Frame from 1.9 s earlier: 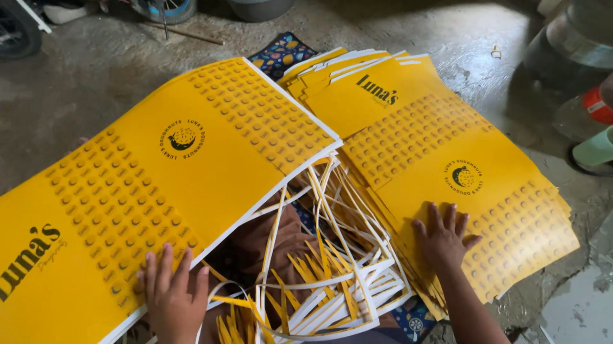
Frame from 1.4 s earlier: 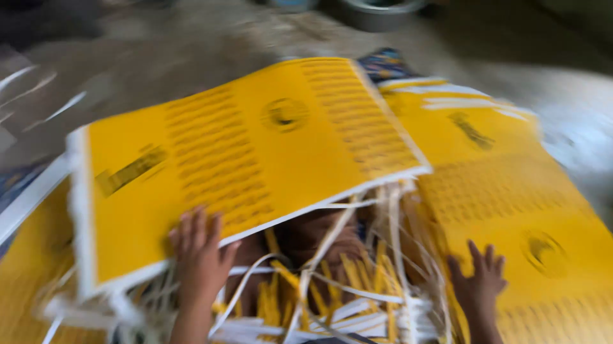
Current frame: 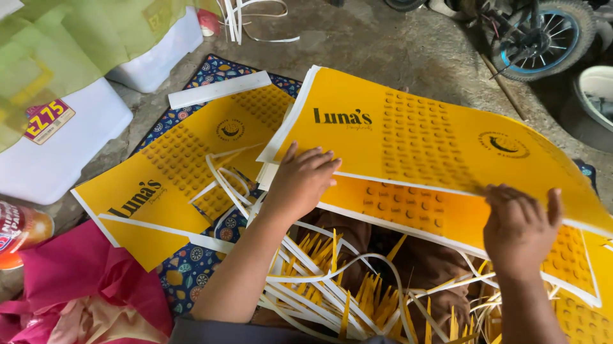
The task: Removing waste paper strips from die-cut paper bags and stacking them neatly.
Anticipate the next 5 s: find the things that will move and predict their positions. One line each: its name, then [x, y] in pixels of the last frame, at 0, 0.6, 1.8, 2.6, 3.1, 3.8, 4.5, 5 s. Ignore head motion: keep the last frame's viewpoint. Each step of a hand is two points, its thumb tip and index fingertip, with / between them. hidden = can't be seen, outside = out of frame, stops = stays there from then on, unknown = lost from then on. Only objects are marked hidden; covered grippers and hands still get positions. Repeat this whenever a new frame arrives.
yellow Luna's die-cut bag sheet: [450, 148] [459, 199] [459, 196] [459, 197] [458, 200] [459, 201] [460, 201] [474, 200]
long white waste paper strip: [273, 148] [321, 258] [325, 243] [326, 245] [323, 248] [323, 255] [321, 260] [306, 260]
left hand: [332, 183]/[340, 162] [328, 306]/[334, 278] [320, 138]/[311, 119] [310, 140]/[301, 158] [298, 134]/[304, 144] [312, 213]/[312, 226] [321, 247]/[315, 265] [297, 248]/[301, 264]
right hand: [498, 194]/[488, 197] [520, 284]/[514, 263] [427, 217]/[433, 189] [428, 218]/[433, 189] [427, 217]/[434, 189] [425, 218]/[432, 190] [424, 217]/[433, 190] [425, 211]/[437, 187]

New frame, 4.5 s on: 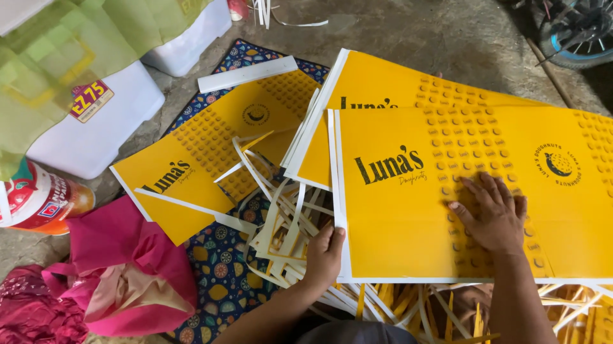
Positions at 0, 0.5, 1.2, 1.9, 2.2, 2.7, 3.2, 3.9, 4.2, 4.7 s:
yellow Luna's die-cut bag sheet: [493, 191] [509, 191] [510, 194] [518, 202] [526, 200] [457, 201] [428, 198] [424, 190] [420, 192] [418, 188]
long white waste paper strip: [342, 244] [328, 244] [336, 259] [418, 279] [437, 281] [439, 293] [471, 336] outside outside outside
left hand: [342, 230]/[335, 248] [318, 230]/[321, 246] [353, 279]/[330, 240] [368, 248]/[357, 216] [446, 246]/[444, 210] [400, 207]/[387, 171] [563, 258]/[555, 219] [529, 255]/[532, 220] [521, 254]/[528, 220] [511, 257]/[521, 225]
right hand: [453, 206]/[463, 179] [454, 200]/[469, 176] [461, 195]/[473, 173] [528, 314]/[500, 305] outside/[588, 320] [573, 338]/[563, 332] outside outside outside outside

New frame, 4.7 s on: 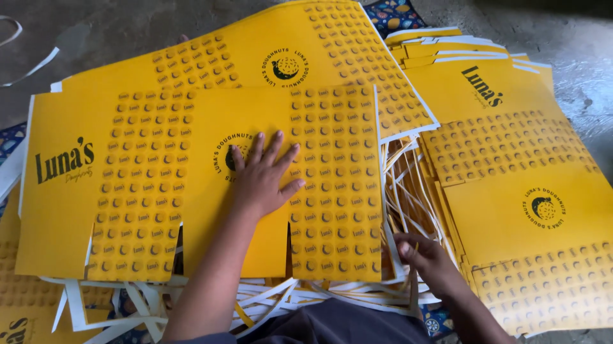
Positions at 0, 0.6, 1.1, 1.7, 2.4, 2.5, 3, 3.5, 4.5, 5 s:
yellow Luna's die-cut bag sheet: [196, 182] [198, 182] [197, 185] [190, 184] [189, 182] [189, 182] [192, 180] [188, 181] [330, 132] [515, 161]
long white waste paper strip: [397, 260] [392, 255] [383, 236] [402, 219] [406, 218] [407, 218] hidden hidden hidden hidden
short white waste paper strip: hidden hidden hidden hidden [386, 132] [386, 132] [387, 145] [435, 153] hidden hidden
left hand: [303, 180]/[296, 144] [306, 194]/[302, 155] [304, 195]/[300, 160] [304, 197]/[300, 162] [304, 197]/[300, 162] [304, 197]/[300, 162] [305, 199]/[302, 159] [304, 200]/[302, 162] [356, 163]/[360, 133] [378, 226]/[387, 204]
right hand: [400, 247]/[392, 239] [385, 235]/[387, 241] [373, 192]/[370, 193] [384, 157]/[382, 156] [387, 156]/[389, 147] [391, 156]/[392, 147] [382, 157]/[382, 165] [432, 155]/[428, 167] [478, 221]/[477, 228] [531, 306]/[526, 306]

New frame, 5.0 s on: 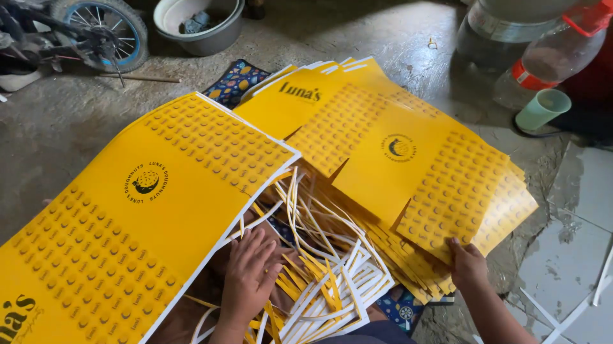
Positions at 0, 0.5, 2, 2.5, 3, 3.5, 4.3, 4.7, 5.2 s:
yellow Luna's die-cut bag sheet: [369, 143] [381, 145] [254, 264] stops
yellow Luna's die-cut bag sheet: [110, 220] [110, 220] [35, 332] [47, 338] [111, 309] [85, 328] [116, 299] outside [116, 303]
left hand: [279, 265]/[276, 243] [280, 269]/[275, 247] outside outside outside outside outside outside outside
right hand: [452, 238]/[451, 240] [448, 256]/[489, 250] [191, 305]/[164, 312] [203, 257]/[188, 270] [169, 278]/[137, 271] [151, 310]/[112, 293] [137, 318]/[104, 297] [133, 323]/[101, 301] [127, 326]/[100, 303]

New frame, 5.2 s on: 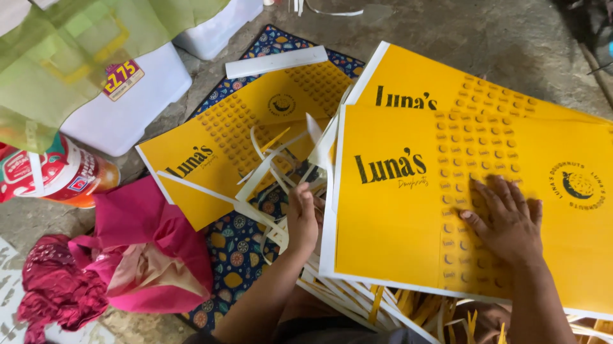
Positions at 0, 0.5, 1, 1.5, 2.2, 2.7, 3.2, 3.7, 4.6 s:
yellow Luna's die-cut bag sheet: [498, 205] [511, 205] [521, 199] [547, 214] [528, 214] [540, 219] [494, 226] [480, 246] [467, 235]
long white waste paper strip: [329, 239] [324, 222] [325, 240] [411, 263] [449, 274] [453, 300] outside outside outside
left hand: [307, 195]/[307, 184] [326, 237]/[324, 251] [329, 262]/[316, 242] [400, 235]/[395, 209] [451, 207]/[448, 178] [450, 210]/[446, 182] [401, 194]/[405, 177] [539, 250]/[528, 206] [522, 243]/[524, 203]
right hand: [465, 214]/[475, 182] [468, 203]/[480, 176] [476, 198]/[490, 172] [490, 295]/[467, 294] [521, 299]/[507, 308] [538, 327]/[516, 322] outside outside outside

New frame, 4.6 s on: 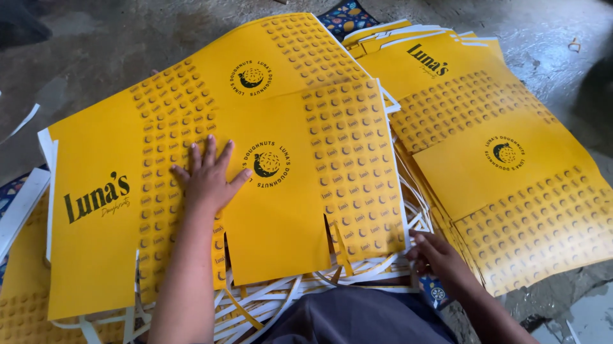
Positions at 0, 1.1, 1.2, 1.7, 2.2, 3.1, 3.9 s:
long white waste paper strip: [406, 244] [413, 241] [419, 236] [410, 238] [407, 229] [400, 199] [426, 194]
right hand: [420, 238]/[408, 233] [415, 240]/[414, 258] [423, 237]/[420, 255] [398, 185]/[394, 186] [397, 182]/[396, 189] [387, 135]/[383, 140] [409, 136]/[407, 140]

